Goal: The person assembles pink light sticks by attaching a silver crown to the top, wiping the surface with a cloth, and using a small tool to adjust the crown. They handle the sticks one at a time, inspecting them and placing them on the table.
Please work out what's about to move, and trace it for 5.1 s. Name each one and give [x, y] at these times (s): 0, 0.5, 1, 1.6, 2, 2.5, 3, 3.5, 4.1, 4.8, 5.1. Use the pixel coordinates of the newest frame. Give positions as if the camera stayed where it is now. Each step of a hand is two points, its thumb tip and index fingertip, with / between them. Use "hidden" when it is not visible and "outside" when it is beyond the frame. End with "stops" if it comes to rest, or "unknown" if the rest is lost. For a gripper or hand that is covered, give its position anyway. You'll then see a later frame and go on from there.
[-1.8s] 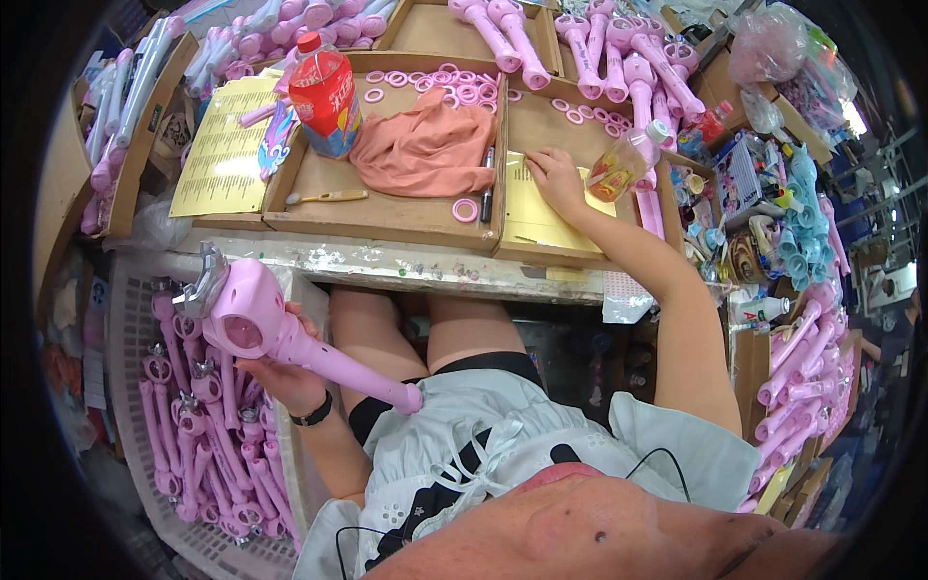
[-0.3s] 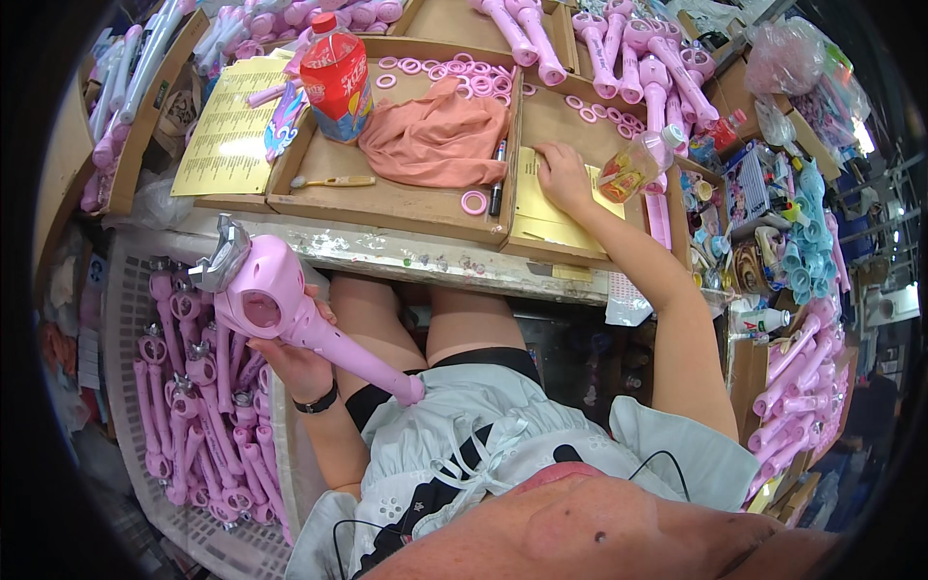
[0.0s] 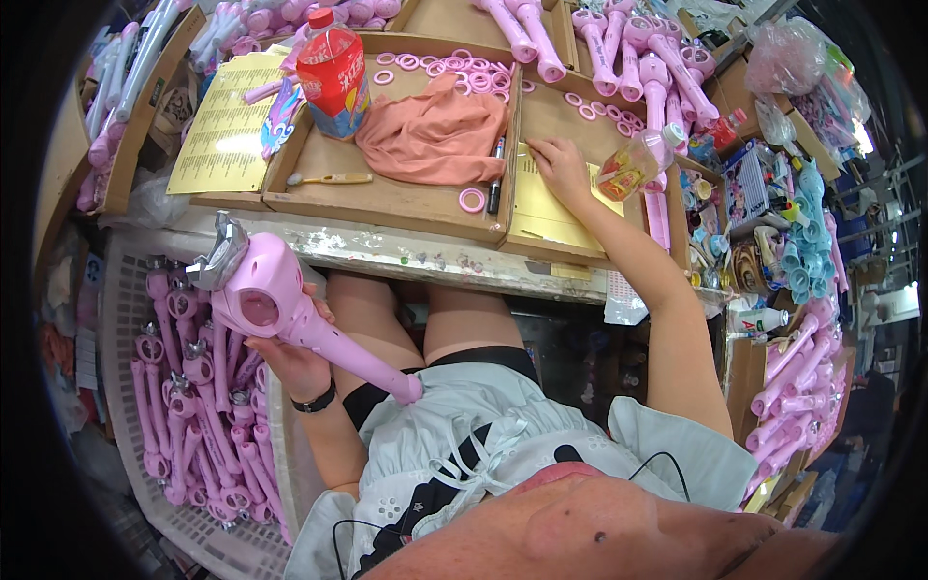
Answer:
pink light stick with silver crown: [302, 323] [302, 322] [300, 324] [304, 323] [304, 324] [296, 330] [318, 290] [338, 311] stops
clear label sticker with black text: hidden hidden hidden hidden [547, 162] [553, 140] [508, 185] [419, 278] stops
left hand: [242, 346]/[279, 278] [245, 345]/[281, 278] [242, 348]/[280, 282] [243, 344]/[282, 277] [244, 345]/[284, 278] [230, 368]/[259, 284] [259, 337]/[270, 287] [302, 332]/[318, 292] [308, 330]/[318, 292] unknown
right hand: [536, 155]/[533, 144] [536, 159]/[530, 150] [537, 162]/[539, 151] [525, 172]/[542, 156] [537, 161]/[549, 145] [554, 140]/[554, 132] [611, 122]/[607, 111] [440, 272]/[438, 257] [436, 268]/[434, 253] stops

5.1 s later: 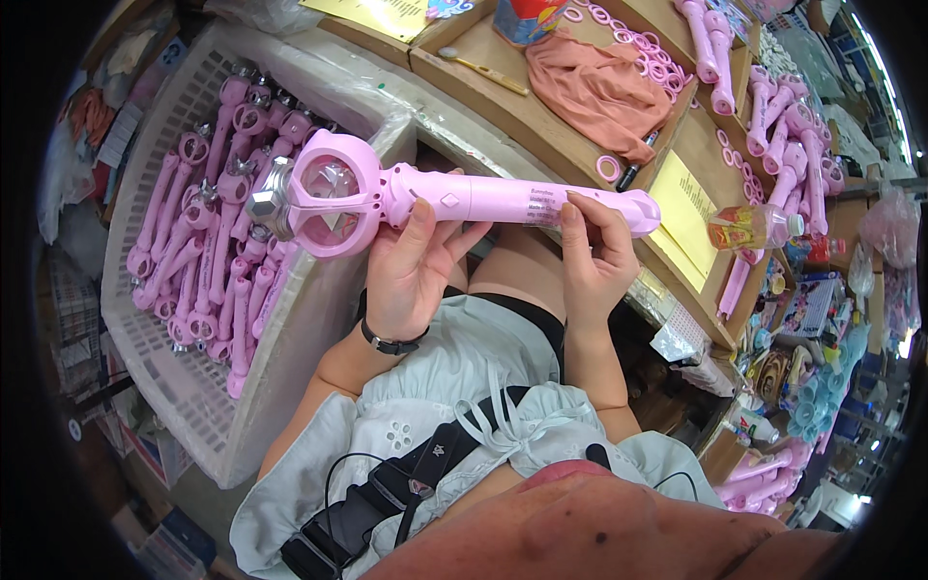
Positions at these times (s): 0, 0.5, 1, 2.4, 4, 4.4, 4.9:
pink light stick with silver crown: [447, 199] [437, 211] [467, 118] [496, 149] [486, 142] [767, 49] [713, 47]
clear label sticker with black text: [544, 207] [548, 204] [519, 218] hidden hidden hidden hidden
left hand: [417, 203]/[437, 170] [420, 235]/[406, 172] [432, 119]/[431, 66] [519, 197]/[540, 167] [398, 108]/[493, 79] [420, 241]/[431, 231] [255, 281]/[265, 264]
right hand: [563, 211]/[570, 198] [547, 212]/[596, 188] [521, 263]/[530, 217] [496, 316]/[480, 284] [484, 311]/[498, 271] [741, 87]/[737, 95] [745, 94]/[747, 103]

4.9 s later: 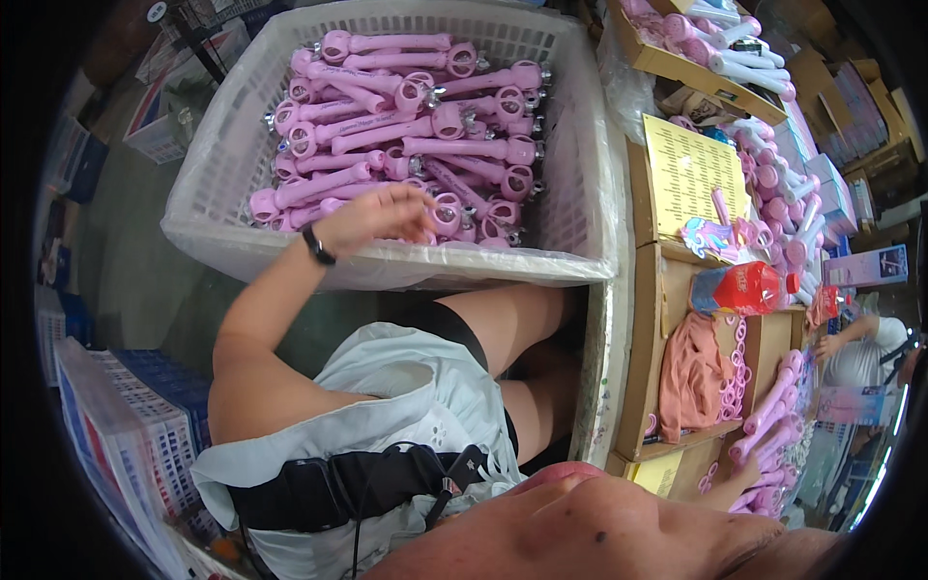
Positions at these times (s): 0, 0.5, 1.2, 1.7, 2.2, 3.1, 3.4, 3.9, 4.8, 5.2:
pink light stick with silver crown: [770, 407] [765, 424] [768, 445] stops
pink light stick with silver crown: hidden [352, 99] [375, 80] [623, 321] [623, 411] [598, 307] [596, 347] [610, 297] [609, 300] [574, 378]
salmon-colored cloth: [692, 374] [692, 374] [704, 364] [646, 418] [653, 418] [534, 408] [585, 378] [534, 422] [524, 415] [609, 420]
left hand: [413, 207]/[428, 208] [341, 87]/[344, 80] [345, 106]/[342, 91] [569, 359]/[582, 334] [524, 416]/[549, 393] [626, 284]/[646, 272] [622, 350]/[642, 314] [602, 205]/[658, 261] [630, 230]/[647, 281] [614, 385]/[623, 353]
right hand: [754, 452]/[748, 459] [727, 478]/[737, 482] [684, 372]/[689, 373] [653, 397]/[667, 380] [687, 400]/[692, 385] [509, 388]/[529, 378] [533, 375]/[556, 361] [507, 395]/[526, 395] [525, 403]/[543, 387] [621, 395]/[659, 398]

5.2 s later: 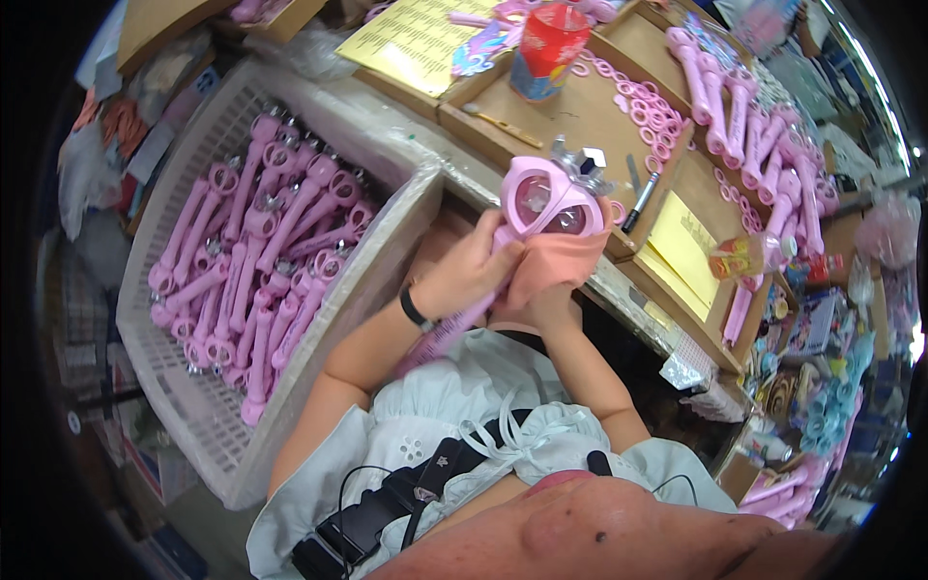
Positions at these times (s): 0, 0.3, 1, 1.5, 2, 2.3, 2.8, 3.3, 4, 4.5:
pink light stick with silver crown: [493, 268] [499, 281] [509, 296] [509, 287] [509, 281] [503, 288] [492, 281] [484, 278] [502, 180] [507, 188]
salmon-colored cloth: [557, 262] [588, 271] [596, 276] [601, 276] [592, 256] [592, 291] [554, 302] [660, 115] [605, 138] [605, 138]
left hand: [521, 238]/[509, 205] [534, 298]/[511, 235] [528, 322]/[517, 267] [535, 309]/[517, 256] [525, 297]/[506, 246] [528, 296]/[522, 252] [496, 254]/[517, 261] [468, 244]/[513, 262] [509, 166]/[503, 143] [517, 206]/[529, 185]
right hand: [539, 236]/[580, 196] [555, 253]/[563, 221] [543, 255]/[563, 241] [558, 249]/[572, 231] [547, 247]/[563, 222] [535, 264]/[577, 235] [500, 278]/[543, 227] [639, 90]/[623, 84] [479, 305]/[497, 267] [492, 312]/[507, 279]

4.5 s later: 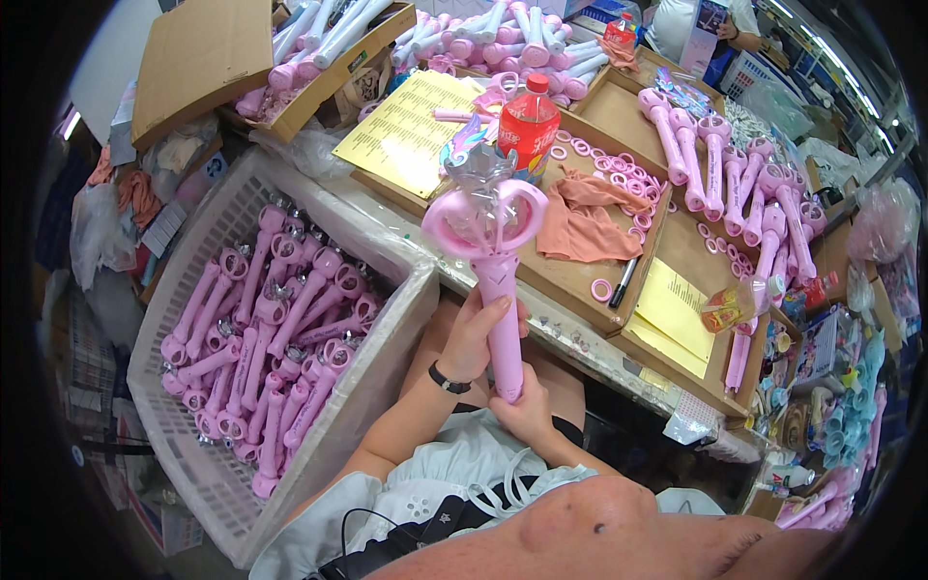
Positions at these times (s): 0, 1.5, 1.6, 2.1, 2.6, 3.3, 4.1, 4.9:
pink light stick with silver crown: [496, 280] [494, 310] [494, 312] [503, 312] [481, 318] [446, 343] [446, 347] [458, 348]
left hand: [504, 299]/[514, 277] [456, 260]/[442, 228] [458, 259]/[446, 228] [444, 258]/[439, 232] [462, 274]/[432, 248] [367, 313]/[433, 281] [374, 326]/[426, 290] [391, 321]/[439, 294]
right hand: [492, 395]/[505, 363] [505, 428]/[501, 411] [509, 431]/[502, 414] [507, 429]/[500, 402] [504, 422]/[525, 389] [615, 333]/[616, 320] [670, 278]/[674, 272] [675, 281]/[675, 271]

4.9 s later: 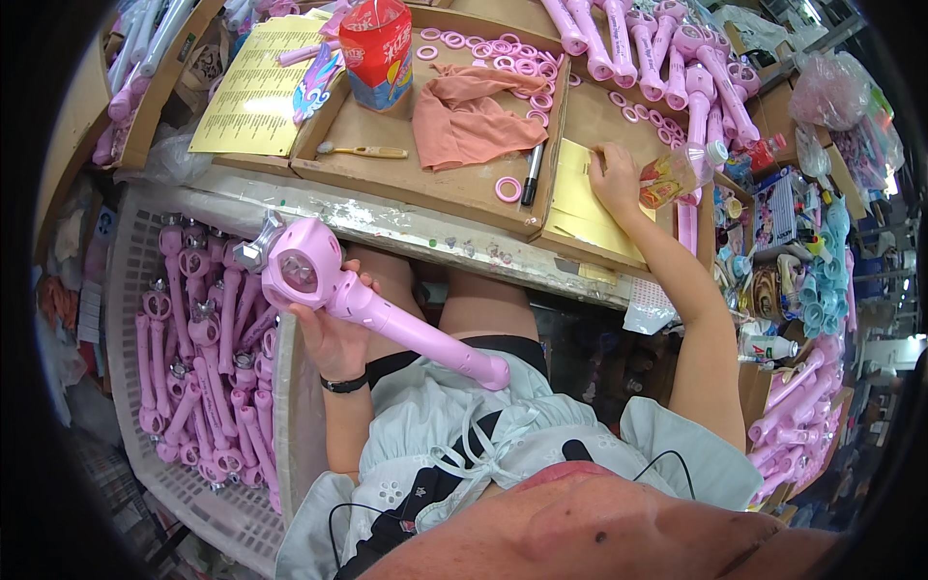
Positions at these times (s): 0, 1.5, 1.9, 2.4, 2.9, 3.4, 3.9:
pink light stick with silver crown: [365, 307] [369, 305] [349, 325] [343, 303] [335, 318] [341, 311] [343, 312]
clear label sticker with black text: hidden [608, 160] [571, 190] [475, 271] [425, 286] stops
left hand: [286, 310]/[328, 255] [294, 303]/[335, 255] [291, 334]/[306, 269] [276, 338]/[296, 276] [283, 348]/[299, 286] unknown
right hand: [596, 159]/[594, 148] [613, 152]/[616, 146] [621, 140]/[626, 131] [505, 259]/[507, 248] [448, 272]/[450, 261] stops

